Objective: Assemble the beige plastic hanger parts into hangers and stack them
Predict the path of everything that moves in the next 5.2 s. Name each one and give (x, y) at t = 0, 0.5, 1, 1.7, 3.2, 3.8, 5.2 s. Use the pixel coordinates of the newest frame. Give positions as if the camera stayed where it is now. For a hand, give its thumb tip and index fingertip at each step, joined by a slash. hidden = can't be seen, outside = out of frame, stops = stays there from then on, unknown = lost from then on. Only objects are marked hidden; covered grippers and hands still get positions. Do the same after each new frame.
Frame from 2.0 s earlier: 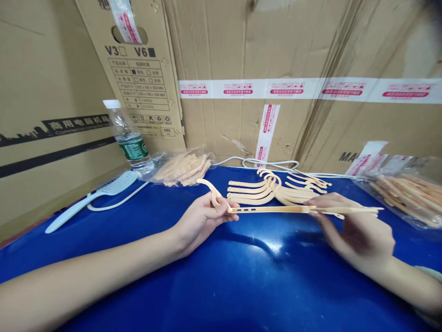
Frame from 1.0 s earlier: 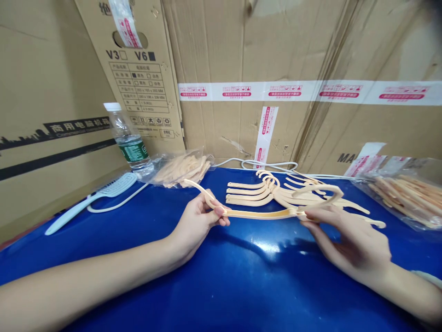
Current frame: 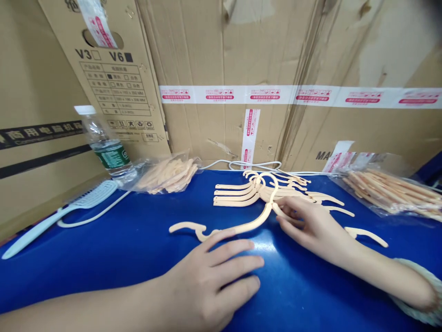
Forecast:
beige plastic hanger: (271, 206) (264, 211) (261, 207) (264, 216) stops
beige plastic hanger: (260, 194) (260, 194) (260, 194) (260, 194) (260, 194) (260, 194) (267, 173)
beige hanger end piece: (195, 229) (182, 240) (186, 228) (195, 222) stops
beige hanger end piece: hidden hidden hidden (298, 179) (278, 175) (245, 231) (207, 210)
left hand: (233, 291)/(270, 294) (235, 283)/(256, 250) (237, 278)/(250, 242) (235, 283)/(261, 262) (239, 279)/(261, 258) (242, 240)/(244, 237) (231, 220)/(227, 224)
right hand: (282, 216)/(275, 213) (277, 222)/(267, 213) (273, 220)/(263, 203) (316, 176)/(310, 178) (300, 189)/(285, 186) (273, 259)/(249, 254) (296, 187)/(299, 188)

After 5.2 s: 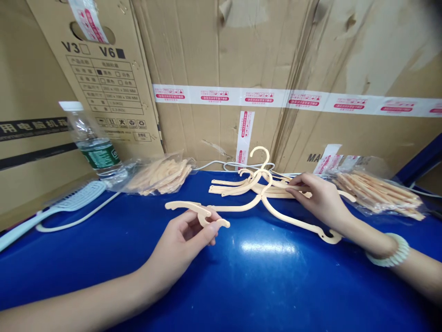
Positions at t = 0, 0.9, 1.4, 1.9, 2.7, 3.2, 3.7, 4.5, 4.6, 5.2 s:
beige plastic hanger: (261, 174) (280, 186) (280, 192) (267, 203) (255, 179) (256, 186) (255, 228) (261, 220) stops
beige hanger end piece: (200, 212) (190, 201) (193, 201) (183, 203) (176, 203) (185, 210) (176, 228) (169, 220) (169, 221) (165, 220)
left hand: (224, 221)/(220, 226) (215, 210)/(209, 215) (214, 213)/(207, 219) (205, 211)/(193, 213) (196, 207)/(190, 208) (225, 262)/(231, 249) (226, 301)/(254, 278) (215, 231)/(230, 220) (214, 230)/(230, 223) (208, 225)/(224, 222)
right hand: (289, 188)/(291, 189) (294, 197)/(293, 197) (296, 198)/(292, 198) (292, 206)/(286, 205) (285, 202)/(281, 204) (283, 208)/(288, 213) (282, 238)/(292, 240) (296, 230)/(296, 225) (296, 230)/(298, 226) (293, 232)/(298, 227)

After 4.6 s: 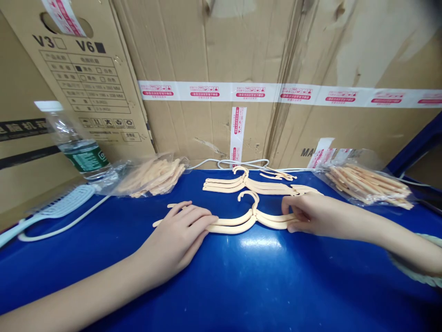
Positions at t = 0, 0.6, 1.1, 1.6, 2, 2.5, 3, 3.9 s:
beige hanger end piece: hidden hidden hidden hidden hidden (277, 174) (262, 183) (209, 214)
left hand: (207, 230)/(223, 223) (201, 225)/(218, 221) (202, 224)/(216, 222) (208, 248)/(229, 251) (208, 247)/(228, 250) (207, 245)/(228, 251) (207, 246)/(225, 253) (219, 237)/(216, 242)
right hand: (290, 226)/(292, 222) (287, 228)/(292, 222) (286, 228)/(291, 223) (287, 228)/(291, 222) (287, 218)/(282, 208) (287, 176)/(284, 176) unknown

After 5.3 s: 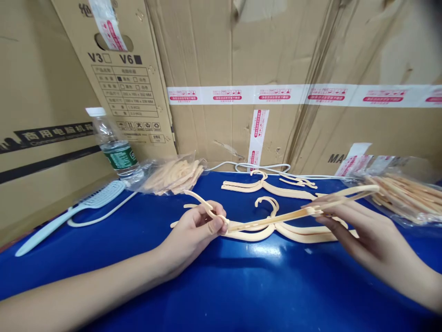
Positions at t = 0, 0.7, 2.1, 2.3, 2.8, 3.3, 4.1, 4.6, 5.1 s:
beige plastic hanger: (309, 211) (317, 220) (290, 213) (298, 198) (282, 222) (276, 234) (277, 223) stops
beige hanger end piece: (208, 208) (209, 212) (198, 202) (197, 207) (193, 250) (192, 238) (200, 223) stops
left hand: (228, 218)/(223, 221) (227, 224)/(223, 228) (226, 216)/(212, 217) (226, 214)/(215, 216) outside (255, 310)/(260, 292) (247, 298)/(257, 272) (243, 294)/(255, 271) (242, 295)/(256, 271)
right hand: (323, 217)/(312, 215) (329, 224)/(309, 216) (320, 241)/(305, 224) (316, 230)/(307, 216) (305, 242)/(296, 238) (310, 247)/(314, 256) (318, 231)/(311, 225) (323, 227)/(312, 220) (323, 231)/(312, 213)

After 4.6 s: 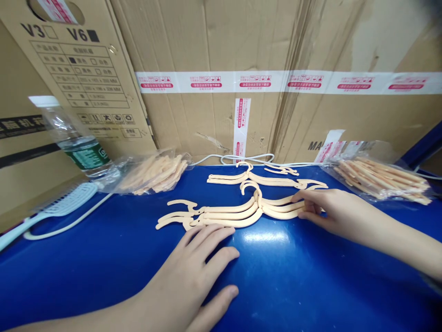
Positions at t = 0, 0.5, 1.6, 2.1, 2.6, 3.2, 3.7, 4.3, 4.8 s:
beige hanger end piece: hidden hidden hidden hidden (282, 166) (282, 166) (280, 165) (279, 166) (248, 158)
left hand: (228, 285)/(240, 261) (227, 286)/(241, 261) (228, 292)/(242, 261) (227, 290)/(242, 262) (227, 283)/(243, 262) (221, 254)/(234, 248) (220, 252)/(231, 246) (221, 253)/(232, 248) (220, 241)/(228, 233)

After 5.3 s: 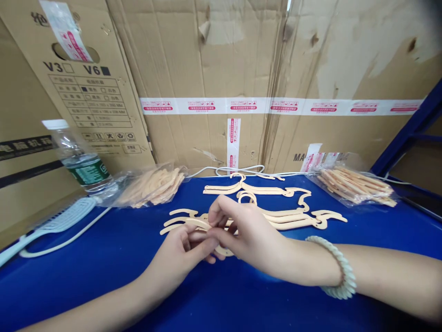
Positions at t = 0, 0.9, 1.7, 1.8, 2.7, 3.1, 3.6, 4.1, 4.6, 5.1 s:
beige plastic hanger: (242, 187) (242, 187) (276, 165) (283, 173) (295, 220) (296, 225) (297, 226) (295, 235) (288, 246) (290, 214)
beige hanger end piece: (206, 228) (186, 231) (186, 223) (188, 218) (189, 218) (192, 219) (194, 224) (195, 222) (187, 225) (188, 231)
left hand: (226, 238)/(219, 239) (218, 235)/(216, 239) (216, 231)/(213, 224) (216, 229)/(210, 224) (219, 234)/(213, 232) (217, 232)/(212, 239) (220, 236)/(215, 238) (222, 235)/(217, 238) (219, 236)/(207, 241) (220, 232)/(215, 236)
right hand: (211, 232)/(212, 228) (260, 192)/(259, 194) (286, 185)/(277, 173) (287, 189)/(286, 189) (293, 227)/(280, 226) (291, 232)/(278, 233) (294, 231)/(281, 234) (297, 240)/(277, 239) (290, 254)/(276, 253) (285, 221)/(293, 220)

